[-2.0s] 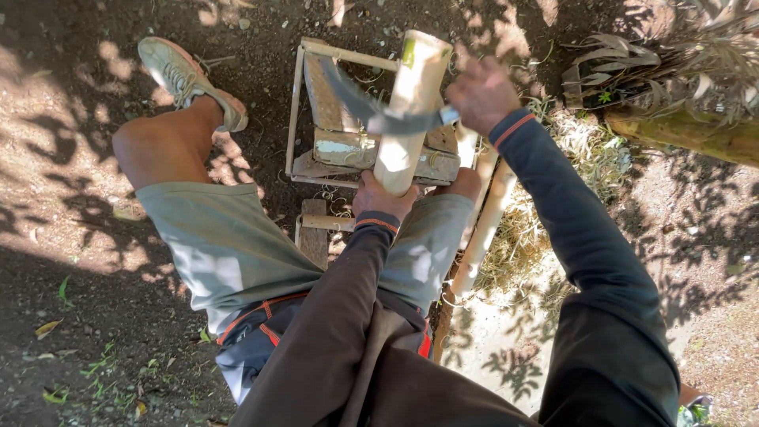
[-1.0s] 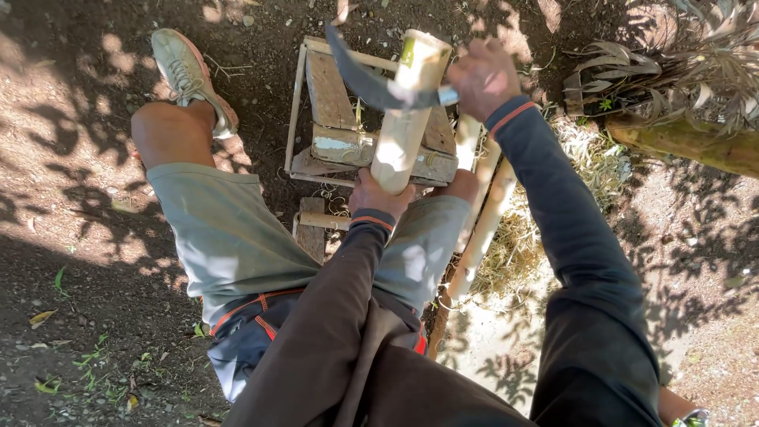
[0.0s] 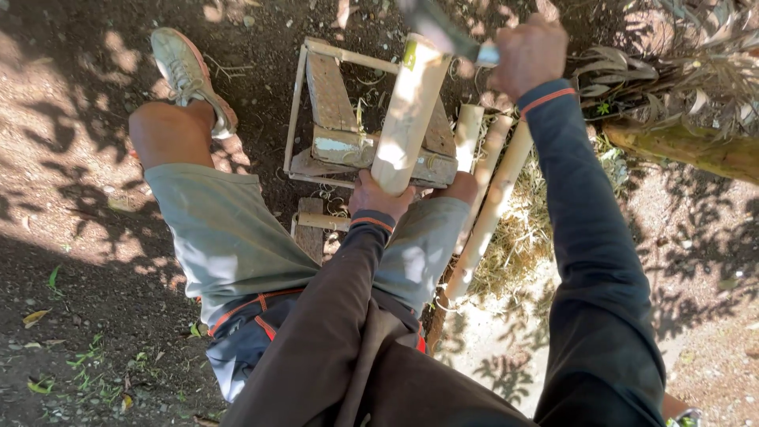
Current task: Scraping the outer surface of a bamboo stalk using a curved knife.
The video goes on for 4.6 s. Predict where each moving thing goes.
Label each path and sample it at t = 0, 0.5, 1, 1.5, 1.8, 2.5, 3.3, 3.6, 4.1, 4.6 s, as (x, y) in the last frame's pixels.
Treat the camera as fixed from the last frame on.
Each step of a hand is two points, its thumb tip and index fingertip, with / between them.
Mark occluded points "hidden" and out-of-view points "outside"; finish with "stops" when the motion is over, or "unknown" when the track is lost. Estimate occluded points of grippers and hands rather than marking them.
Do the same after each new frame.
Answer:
curved knife: (451, 39) (413, 68) (405, 72) (484, 5) (505, 8) (475, 64) (492, 58) (451, 53) (473, 55) (450, 55)
left hand: (413, 189)/(373, 176) (413, 190)/(373, 177) (413, 190)/(374, 176) (413, 190)/(375, 177) (414, 190)/(374, 178) (416, 190)/(379, 175) (416, 192)/(377, 177) (395, 187)/(374, 175) (411, 188)/(375, 174) (409, 190)/(377, 175)
right hand: (499, 63)/(510, 51) (470, 72)/(476, 68) (464, 71)/(467, 64) (522, 38)/(533, 32) (486, 37)/(479, 50) (470, 95)/(445, 96) (475, 86)/(457, 89) (446, 97)/(422, 93) (459, 87)/(438, 90) (439, 89)/(421, 98)

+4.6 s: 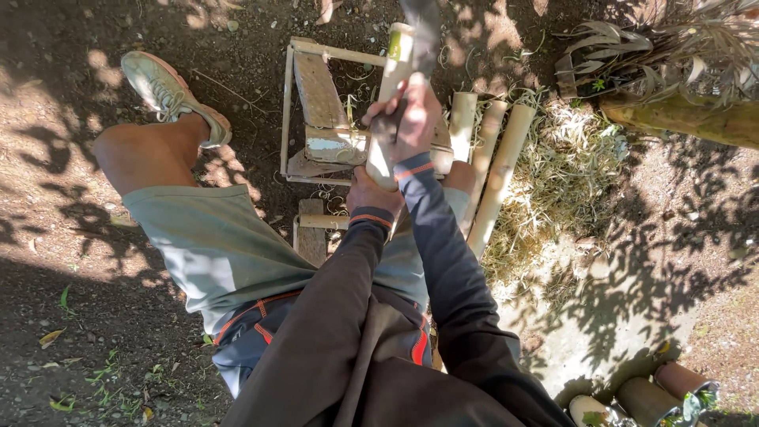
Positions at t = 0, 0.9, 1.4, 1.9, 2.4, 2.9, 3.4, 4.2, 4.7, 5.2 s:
curved knife: (426, 44) (478, 61) (459, 48) (450, 72) (453, 87) (416, 128) (422, 117) (427, 102) (424, 91) (434, 69)
thick pale bamboo stalk with a green patch: (382, 154) (387, 157) (389, 164) (390, 174) (395, 175) (399, 182) (409, 151) stops
left hand: (402, 183)/(369, 171) (406, 186)/(368, 174) (403, 201)/(380, 177) (409, 217)/(372, 197) (417, 215)/(375, 198) (395, 205)/(371, 184) (358, 39)/(361, 58) (362, 25)/(362, 35) (356, 21)/(356, 34) unknown
right hand: (418, 79)/(401, 90) (442, 86)/(438, 97) (408, 80)/(441, 76) (424, 104)/(437, 116) (433, 118)/(454, 116) (459, 147)/(458, 135) (460, 113)/(472, 116) (462, 103)/(470, 93) (462, 90)/(469, 80) (471, 75)/(475, 68)

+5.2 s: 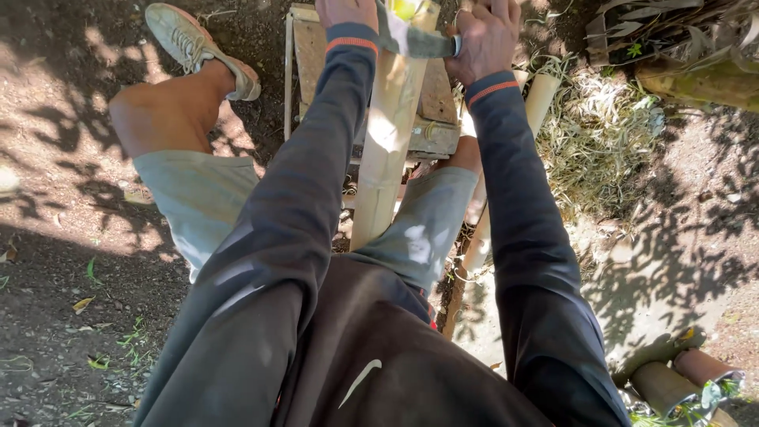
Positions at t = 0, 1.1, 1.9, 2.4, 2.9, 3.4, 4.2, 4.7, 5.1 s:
curved knife: (417, 43) (425, 35) (425, 30) (413, 83) (413, 61) (428, 19) (422, 84) (421, 78) (422, 73)
right hand: (457, 47)/(460, 39) (458, 40)/(463, 36) (462, 34)/(471, 21) (450, 83)/(456, 68) (453, 59)/(458, 44) (465, 21)/(474, 10) (461, 70)/(471, 63) (483, 67)/(510, 23) (511, 41)/(495, 38)

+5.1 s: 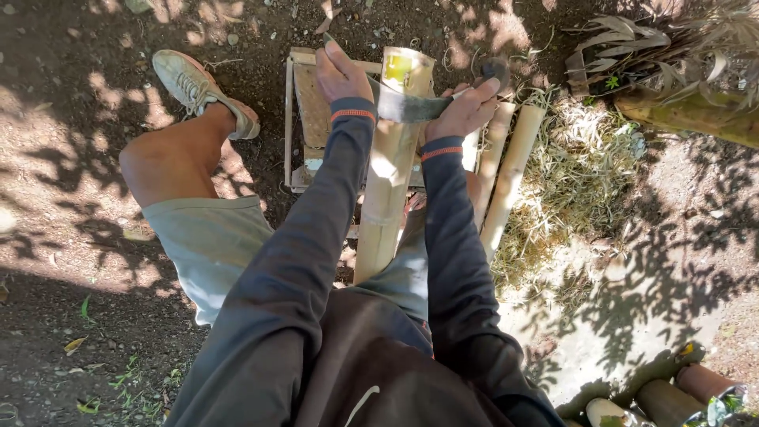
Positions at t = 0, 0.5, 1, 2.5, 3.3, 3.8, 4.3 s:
curved knife: (415, 109) (417, 102) (416, 93) (420, 64) (425, 53) (435, 51) (434, 51)
left hand: (332, 41)/(341, 53) (333, 31)/(337, 33) (330, 27)/(341, 39) outside/(348, 8) outside outside outside
right hand: (498, 81)/(483, 77) (505, 51)/(486, 49) (499, 53)/(482, 53) (509, 29)/(488, 32) (487, 46)/(481, 50) (507, 32)/(486, 37) (506, 29)/(483, 35)

